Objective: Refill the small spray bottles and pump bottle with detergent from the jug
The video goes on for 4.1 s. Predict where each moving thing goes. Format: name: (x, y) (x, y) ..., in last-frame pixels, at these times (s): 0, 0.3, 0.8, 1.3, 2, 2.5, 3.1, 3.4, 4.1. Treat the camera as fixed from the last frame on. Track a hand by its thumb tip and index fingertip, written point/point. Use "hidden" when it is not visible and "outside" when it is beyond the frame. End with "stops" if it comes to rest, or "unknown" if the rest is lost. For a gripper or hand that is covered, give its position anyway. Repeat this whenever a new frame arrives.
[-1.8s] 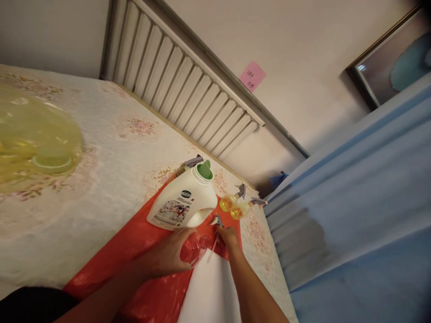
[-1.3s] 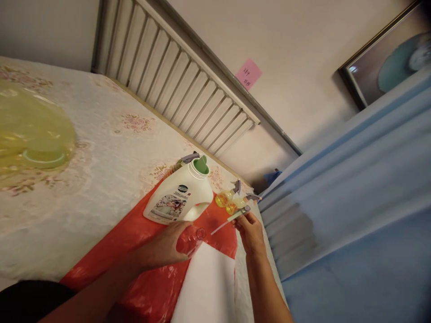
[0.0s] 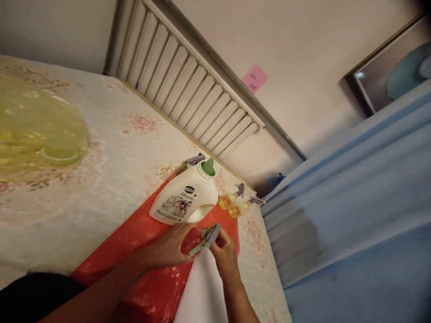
right hand: (205, 237)/(205, 233) (204, 239)/(203, 233) (204, 239)/(203, 228) (204, 239)/(203, 230) (201, 244)/(205, 227) (202, 242)/(204, 225) (197, 243)/(205, 228) (200, 240)/(204, 231) (199, 241)/(201, 230)

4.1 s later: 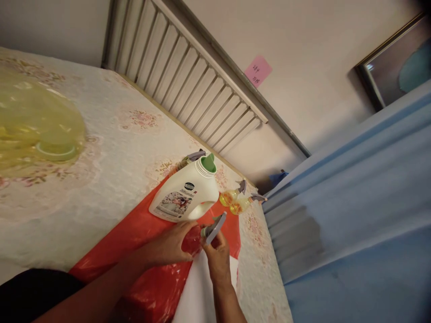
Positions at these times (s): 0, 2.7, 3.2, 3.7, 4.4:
pink spray bottle: (192, 240) (241, 221) stops
grey and green trigger spray head: (214, 229) (258, 211) stops
ribbed yellow spray bottle: hidden (180, 166) (180, 166) (221, 196) (232, 229)
grey and green trigger spray head: (196, 156) (196, 156) (191, 157) (215, 188) (259, 243)
right hand: (199, 239)/(202, 227) (213, 181)/(213, 178) (197, 160)/(194, 151) (207, 174)/(206, 178) (253, 243)/(253, 243)

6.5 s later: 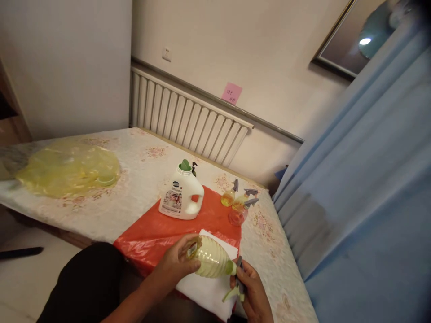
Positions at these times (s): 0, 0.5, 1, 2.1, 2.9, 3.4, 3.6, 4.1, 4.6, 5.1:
ribbed yellow spray bottle: (211, 257) (212, 257) (211, 259) (201, 257) (206, 265) (203, 270) (200, 272) (203, 281) (207, 289) (207, 292)
grey and green trigger spray head: (239, 276) (239, 277) (238, 278) (235, 247) (234, 234) (226, 235) (223, 235) (227, 245) (231, 249) (232, 250)
left hand: (201, 262)/(201, 237) (201, 263)/(205, 235) (201, 267)/(204, 241) (189, 255)/(195, 248) (194, 262)/(207, 259) unknown
right hand: (237, 265)/(231, 267) (236, 266)/(230, 269) (236, 267)/(231, 270) (253, 250)/(237, 248) (210, 263)/(213, 245) (206, 266)/(207, 248) (204, 266)/(203, 252) (218, 250)/(221, 248) (225, 253)/(223, 250) (224, 257)/(223, 250)

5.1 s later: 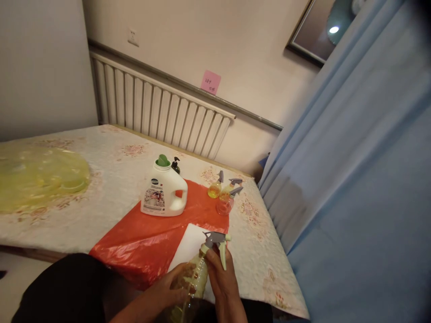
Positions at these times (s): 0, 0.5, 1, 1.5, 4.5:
ribbed yellow spray bottle: (191, 285) (191, 290) (194, 296) (205, 292) hidden
grey and green trigger spray head: (215, 240) (215, 239) (219, 242) (227, 242) (222, 228)
left hand: (193, 291)/(203, 266) (193, 297)/(204, 266) (199, 304)/(211, 270) (208, 298)/(215, 265) unknown
right hand: (206, 249)/(207, 241) (207, 250)/(208, 239) (214, 254)/(214, 247) (215, 252)/(213, 246) (212, 235)/(215, 227)

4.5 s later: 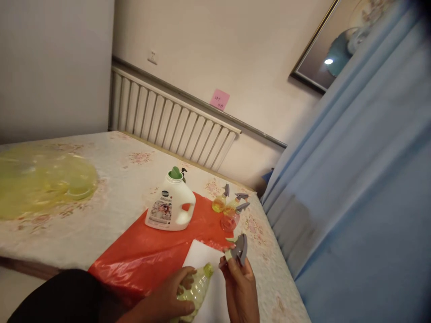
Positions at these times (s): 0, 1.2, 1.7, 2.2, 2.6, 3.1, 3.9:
ribbed yellow spray bottle: hidden hidden (180, 240) (179, 242) (178, 241) (177, 236) (176, 230)
grey and green trigger spray head: (238, 249) (207, 221) (199, 222) (192, 222) stops
white detergent jug: (170, 204) (170, 204) (170, 204) (166, 202) (162, 200) (171, 181) (214, 229)
right hand: (228, 256)/(229, 246) (210, 230)/(207, 226) (200, 218)/(202, 209) unknown

